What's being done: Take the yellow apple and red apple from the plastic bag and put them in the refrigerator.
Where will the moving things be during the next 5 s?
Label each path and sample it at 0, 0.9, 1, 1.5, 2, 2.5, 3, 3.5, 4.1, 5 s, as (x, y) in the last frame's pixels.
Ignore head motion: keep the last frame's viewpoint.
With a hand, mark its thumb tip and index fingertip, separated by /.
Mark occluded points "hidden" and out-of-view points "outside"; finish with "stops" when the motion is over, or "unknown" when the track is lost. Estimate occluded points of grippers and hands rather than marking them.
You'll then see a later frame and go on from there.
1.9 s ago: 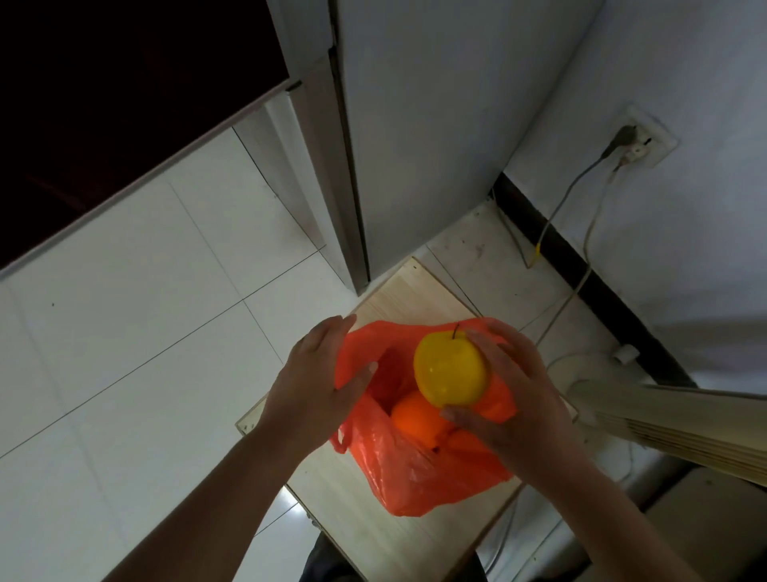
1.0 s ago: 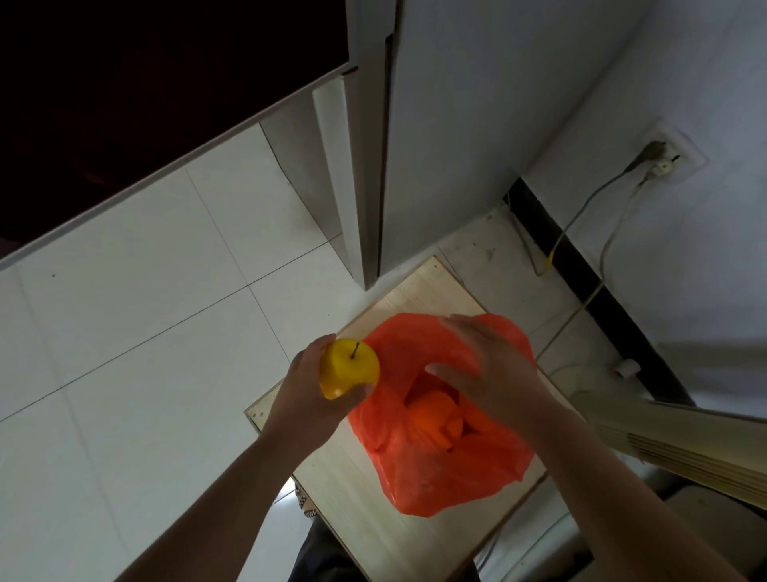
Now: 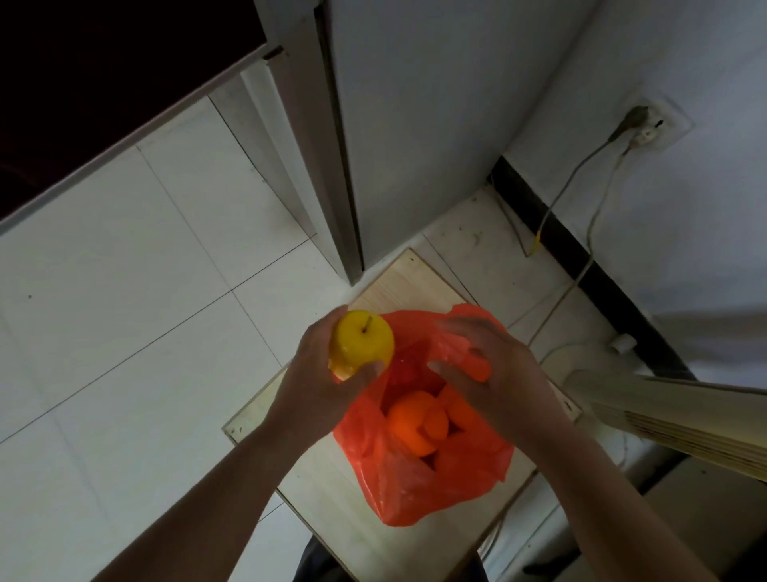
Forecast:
yellow apple: (362, 343) (337, 344) (338, 346) (224, 527) hidden hidden hidden hidden hidden hidden
red bell pepper: (411, 366) (423, 357) (430, 363) (578, 581) hidden hidden hidden hidden hidden hidden
red plastic bag: (424, 414) (421, 433) (421, 433) (421, 433) (421, 433) (421, 433) (421, 433) hidden hidden hidden
left hand: (386, 362)/(352, 304) (357, 357)/(323, 309) (358, 359)/(323, 304) (290, 572)/(213, 333) unknown
right hand: (430, 361)/(434, 319) (418, 383)/(426, 313) (426, 394)/(435, 318) outside/(715, 411) unknown

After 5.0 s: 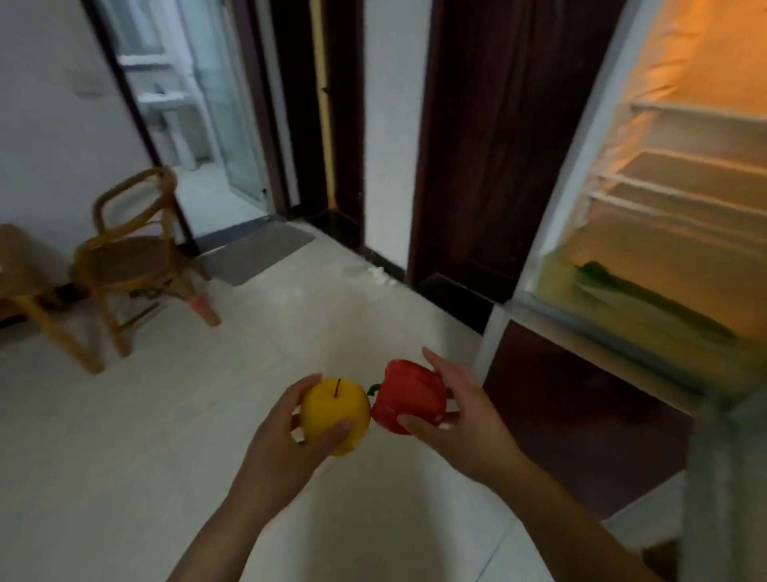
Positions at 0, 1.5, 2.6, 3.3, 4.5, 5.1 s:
yellow apple: (334, 415) (673, 187) (714, 79) stops
red bell pepper: (410, 397) (711, 241) (686, 255) (684, 248) (620, 292) (624, 294)
left hand: (352, 421)/(324, 374) (685, 188)/(682, 168) (733, 71)/(713, 54) (710, 108)/(716, 78) (603, 264)/(604, 263) (603, 264)/(598, 267)
right hand: (399, 419)/(423, 345) (690, 235)/(733, 222) (661, 254)/(710, 233) (664, 246)/(711, 232) (609, 288)/(620, 282) (612, 293)/(628, 282)

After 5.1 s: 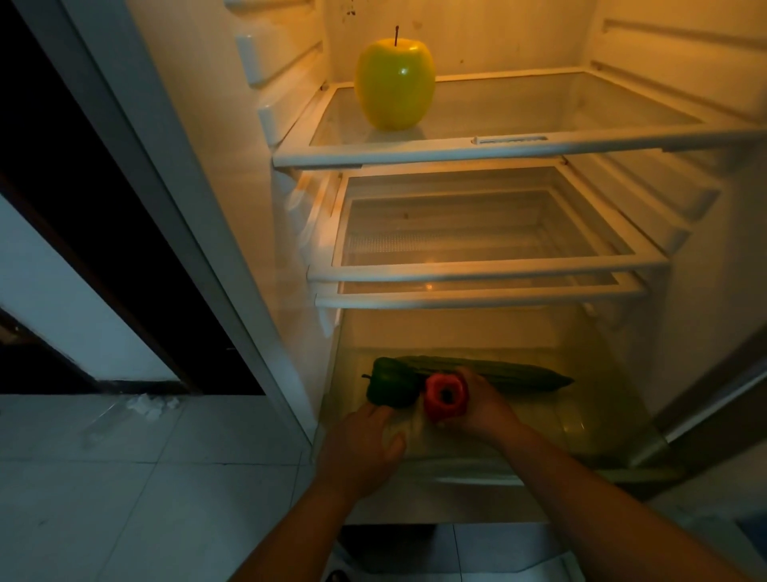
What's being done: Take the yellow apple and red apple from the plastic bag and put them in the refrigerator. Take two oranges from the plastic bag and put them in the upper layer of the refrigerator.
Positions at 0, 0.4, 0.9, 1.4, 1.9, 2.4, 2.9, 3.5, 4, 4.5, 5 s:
left hand: (406, 429)/(399, 399) (400, 429)/(398, 409) (402, 439)/(405, 427) outside outside unknown
right hand: (435, 424)/(441, 383) (445, 411)/(464, 366) (470, 448)/(482, 416) outside outside unknown

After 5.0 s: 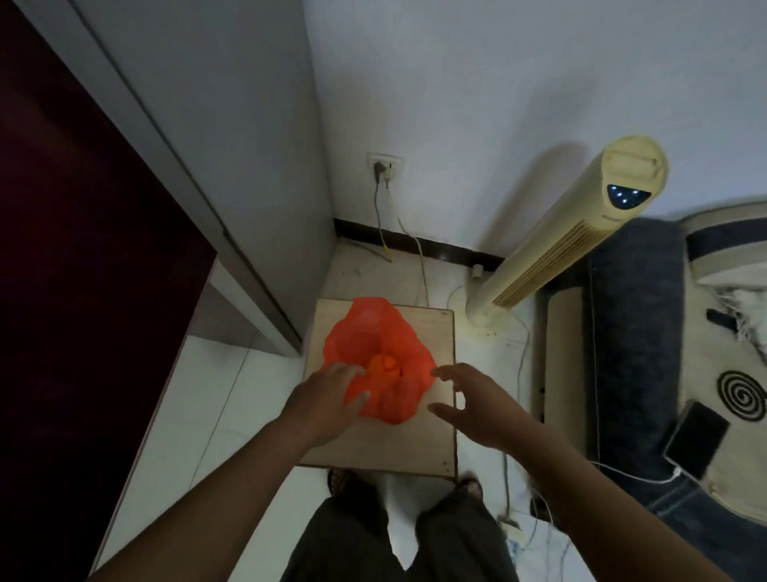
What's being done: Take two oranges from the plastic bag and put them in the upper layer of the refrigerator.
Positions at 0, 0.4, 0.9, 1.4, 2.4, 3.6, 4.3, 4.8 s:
orange: (382, 370) (382, 370) (382, 363) (384, 371) (385, 348) (421, 330) (424, 334) (431, 319)
red plastic bag: (379, 360) (379, 360) (376, 367) (381, 372) (386, 401) stops
left hand: (370, 388)/(366, 365) (356, 370)/(348, 355) (389, 350)/(373, 337) (399, 364)/(372, 344) (392, 341)/(368, 335) (409, 339)/(388, 320) (424, 361)/(391, 333) (420, 334)/(374, 310)
right hand: (427, 404)/(429, 365) (403, 336)/(399, 312) (395, 338)/(385, 323) (411, 344)/(398, 323) (398, 361)/(378, 321) (423, 337)/(414, 309) (427, 339)/(419, 311) (437, 329)/(425, 293)

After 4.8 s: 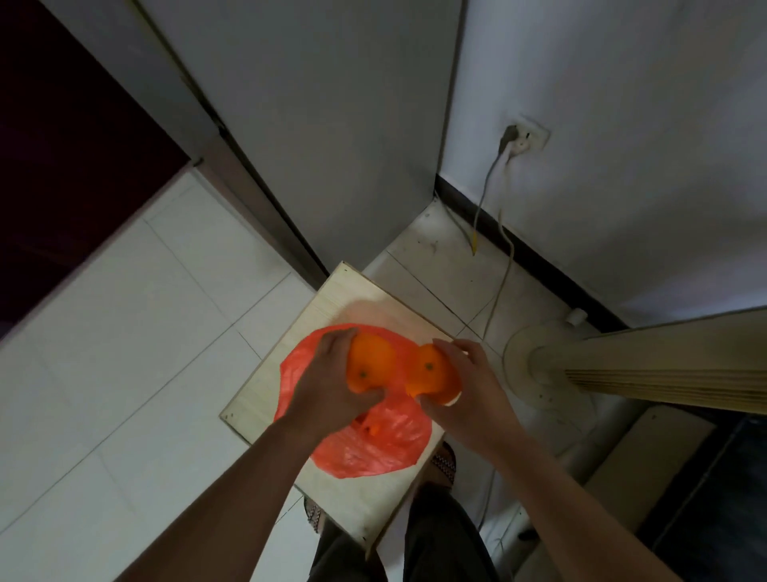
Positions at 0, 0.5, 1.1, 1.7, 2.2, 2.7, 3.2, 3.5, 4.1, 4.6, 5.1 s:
orange: (431, 372) (395, 398) (256, 510) outside hidden outside outside outside outside outside hidden
orange: (369, 362) (302, 407) (129, 567) hidden hidden hidden outside outside outside outside hidden
left hand: (392, 389)/(358, 323) (338, 449)/(271, 373) outside/(79, 515) unknown
right hand: (419, 398)/(434, 339) (384, 450)/(393, 367) outside/(199, 492) unknown

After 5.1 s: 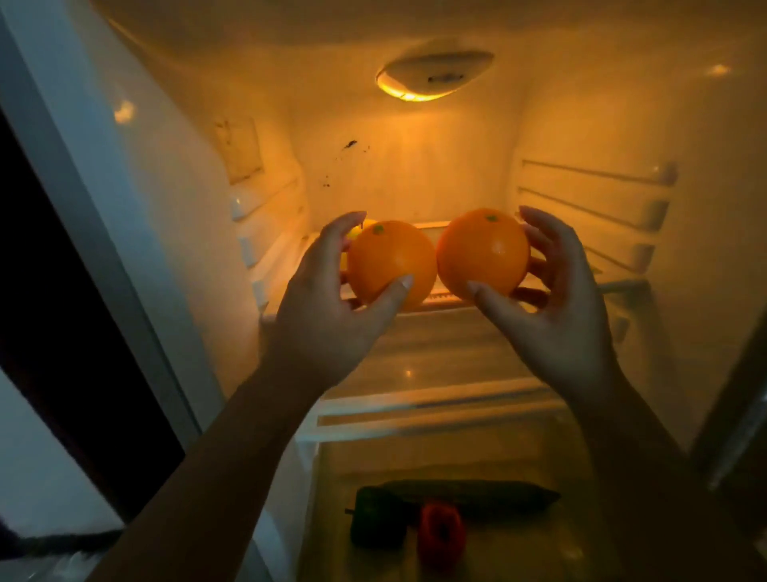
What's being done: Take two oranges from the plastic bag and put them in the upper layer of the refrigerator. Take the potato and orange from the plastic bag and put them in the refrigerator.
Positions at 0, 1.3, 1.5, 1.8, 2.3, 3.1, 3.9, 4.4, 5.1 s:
orange: (483, 254) (511, 234) (513, 234) (513, 235) (513, 234) (518, 238) (518, 238) hidden hidden
orange: (391, 265) (454, 235) (455, 236) (453, 237) (454, 238) (458, 241) (458, 241) hidden hidden
left hand: (412, 280)/(369, 208) (473, 239)/(465, 193) (473, 240)/(467, 196) (470, 257)/(468, 200) (477, 255)/(468, 198) (465, 277)/(457, 238) outside unknown
right hand: (467, 290)/(522, 207) (492, 246)/(526, 197) (492, 246)/(528, 198) (492, 248)/(526, 201) (495, 242)/(529, 195) (520, 277)/(542, 239) outside unknown

